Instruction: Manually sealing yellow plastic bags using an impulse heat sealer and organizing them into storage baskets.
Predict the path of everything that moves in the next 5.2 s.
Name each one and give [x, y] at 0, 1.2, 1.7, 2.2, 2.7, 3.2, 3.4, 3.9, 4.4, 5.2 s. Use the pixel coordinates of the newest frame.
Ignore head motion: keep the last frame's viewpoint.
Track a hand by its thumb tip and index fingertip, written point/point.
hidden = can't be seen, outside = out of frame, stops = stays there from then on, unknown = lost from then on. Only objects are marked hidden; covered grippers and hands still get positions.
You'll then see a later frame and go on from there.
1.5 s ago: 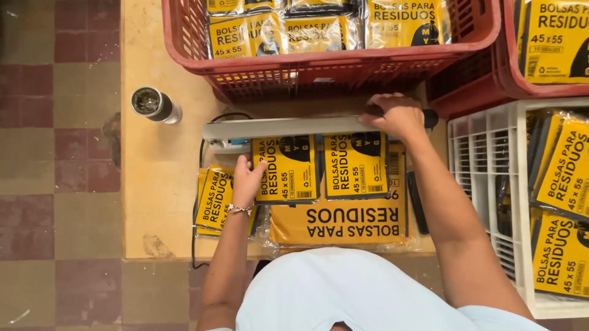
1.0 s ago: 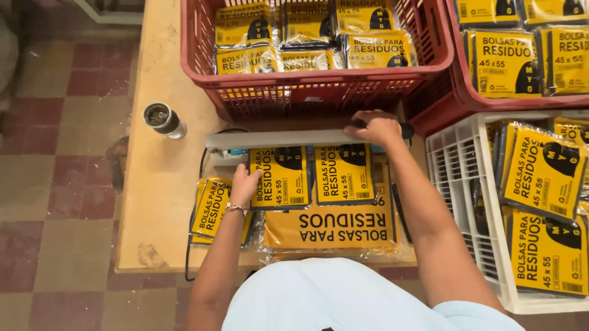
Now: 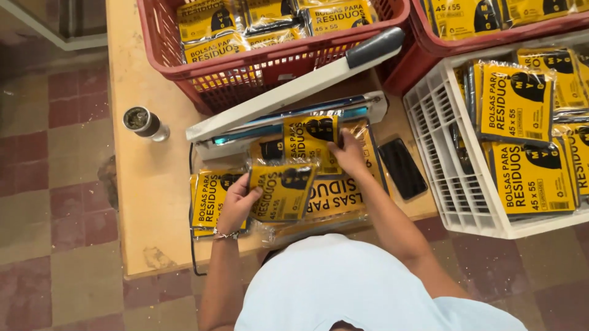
small yellow trash bag packet: [281, 191] [395, 189] [486, 185] hidden hidden hidden hidden hidden hidden hidden
small yellow trash bag packet: [311, 143] [399, 169] [488, 168] hidden hidden hidden hidden hidden hidden hidden
small yellow trash bag packet: [216, 197] [216, 197] [216, 197] [219, 194] [222, 194] [277, 199] [296, 206] [305, 200] [293, 197] [264, 161]
small yellow trash bag packet: hidden hidden hidden hidden hidden hidden hidden [309, 166] [326, 169] [328, 142]
left hand: [263, 190]/[269, 178] [369, 173]/[371, 173] [385, 166]/[383, 166] [219, 185]/[191, 190] [211, 199]/[204, 195] [253, 191]/[252, 187] [267, 185]/[272, 185] [274, 175]/[276, 175] [263, 173]/[264, 174] [234, 145]/[225, 147]
right hand: [323, 146]/[332, 143] [418, 191]/[413, 179] [494, 179]/[503, 170] unknown

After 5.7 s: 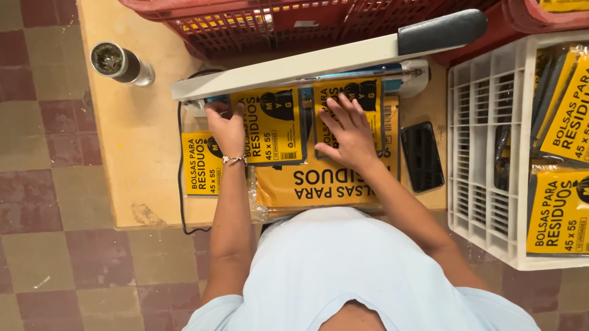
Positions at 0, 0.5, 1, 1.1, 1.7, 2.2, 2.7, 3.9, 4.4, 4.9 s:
impulse heat sealer lever: [327, 60] [327, 60] [303, 73] [303, 74] [303, 79] [302, 78] [300, 78] [319, 65] stops
small yellow trash bag packet: [271, 126] [271, 124] [271, 124] [272, 124] [269, 125] [267, 123] [265, 131] [313, 186] [414, 188] hidden
small yellow trash bag packet: [348, 116] [347, 117] [347, 118] [347, 118] [347, 118] [347, 118] [347, 118] [341, 139] [434, 157] hidden
left hand: [236, 104]/[224, 106] [236, 101]/[225, 105] [237, 108]/[226, 106] [239, 109]/[227, 107] [249, 120]/[232, 116] [254, 124]/[240, 117] [252, 122]/[237, 116] [286, 170]/[288, 147] [353, 170]/[347, 152] [294, 167]/[289, 159]
right hand: [309, 145]/[318, 110] [309, 143]/[315, 109] [342, 60]/[361, 58] [339, 61]/[353, 55] [340, 65]/[349, 51] [339, 63]/[348, 51] [331, 63]/[345, 51] [348, 161]/[358, 165] [415, 197]/[427, 174] unknown

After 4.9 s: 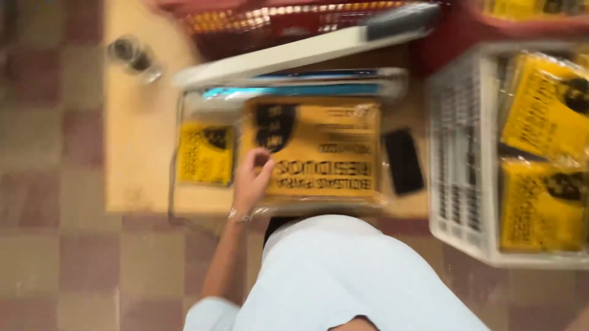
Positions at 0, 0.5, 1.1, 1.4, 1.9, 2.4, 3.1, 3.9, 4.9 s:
impulse heat sealer lever: [304, 51] [304, 51] [304, 51] [304, 51] [304, 51] [304, 51] [304, 51] [304, 51] [285, 88]
small yellow trash bag packet: [205, 153] [214, 155] [200, 161] [217, 172] [289, 175] [271, 147] [259, 131] [259, 129] [262, 133]
small yellow trash bag packet: hidden hidden hidden hidden [325, 167] [322, 141] [325, 124] [316, 120] [329, 128]
left hand: [273, 162]/[269, 154] [202, 142]/[182, 144] [189, 155]/[185, 152] [183, 186]/[179, 185] [258, 142]/[262, 142] [242, 121]/[236, 118] [229, 111]/[218, 111] [228, 108]/[218, 112] [230, 115]/[219, 115]

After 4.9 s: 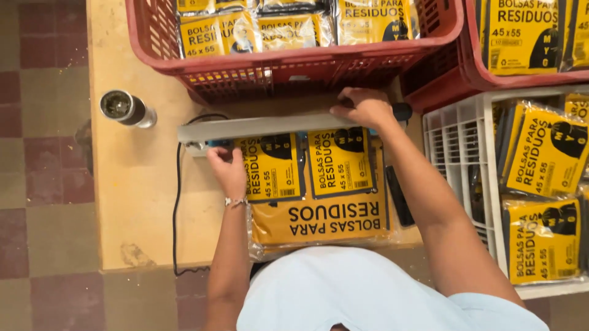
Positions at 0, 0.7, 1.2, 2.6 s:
impulse heat sealer lever: [294, 123] [298, 124] [299, 126] [322, 113]
small yellow trash bag packet: [271, 167] [270, 168] [269, 169] [339, 194]
small yellow trash bag packet: [341, 161] [341, 161] [341, 161] [382, 183]
left hand: [237, 151]/[226, 152] [253, 161]/[238, 155] [250, 166]/[241, 160] [319, 193]/[315, 175]
right hand: [330, 109]/[339, 100] [328, 115]/[343, 101] [333, 118]/[342, 102] [376, 194]/[372, 188]

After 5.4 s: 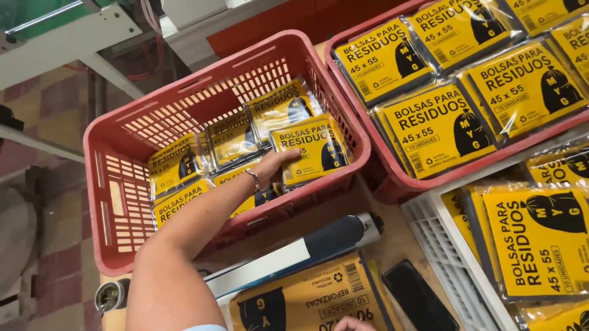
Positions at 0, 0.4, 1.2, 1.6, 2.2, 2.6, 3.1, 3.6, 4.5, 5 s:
stack of yellow trash bag packets: [311, 150] [309, 142] outside outside outside outside outside stops
small yellow trash bag packet: hidden hidden hidden hidden outside outside outside outside [254, 311] [255, 309]
small yellow trash bag packet: hidden hidden hidden hidden hidden hidden hidden [301, 326] [320, 290] [321, 288]
left hand: [304, 149]/[296, 153] [299, 145]/[296, 134] outside outside outside outside outside [227, 330]/[233, 321] [217, 303]/[210, 306] [219, 300]/[210, 303]

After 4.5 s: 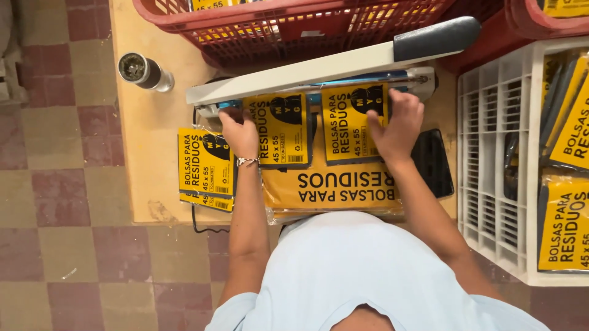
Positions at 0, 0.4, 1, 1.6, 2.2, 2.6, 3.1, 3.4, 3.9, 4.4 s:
impulse heat sealer lever: [331, 67] [331, 67] [331, 67] [320, 71] [307, 83] stops
left hand: [244, 110]/[237, 111] [245, 110]/[236, 110] [244, 110]/[238, 109] [244, 111]/[239, 110] [242, 116]/[237, 112] [254, 117]/[238, 113] [259, 124]/[244, 120] [259, 128]/[247, 122] [253, 134]/[248, 126] [260, 138]/[243, 126]
right hand: [368, 112]/[388, 91] [335, 138]/[346, 107] [333, 136]/[343, 106] [339, 69]/[355, 50] [359, 69]/[369, 60] [353, 69]/[369, 61] [353, 69]/[370, 63] [349, 69]/[367, 61] [347, 72]/[365, 62] [353, 65]/[366, 47]

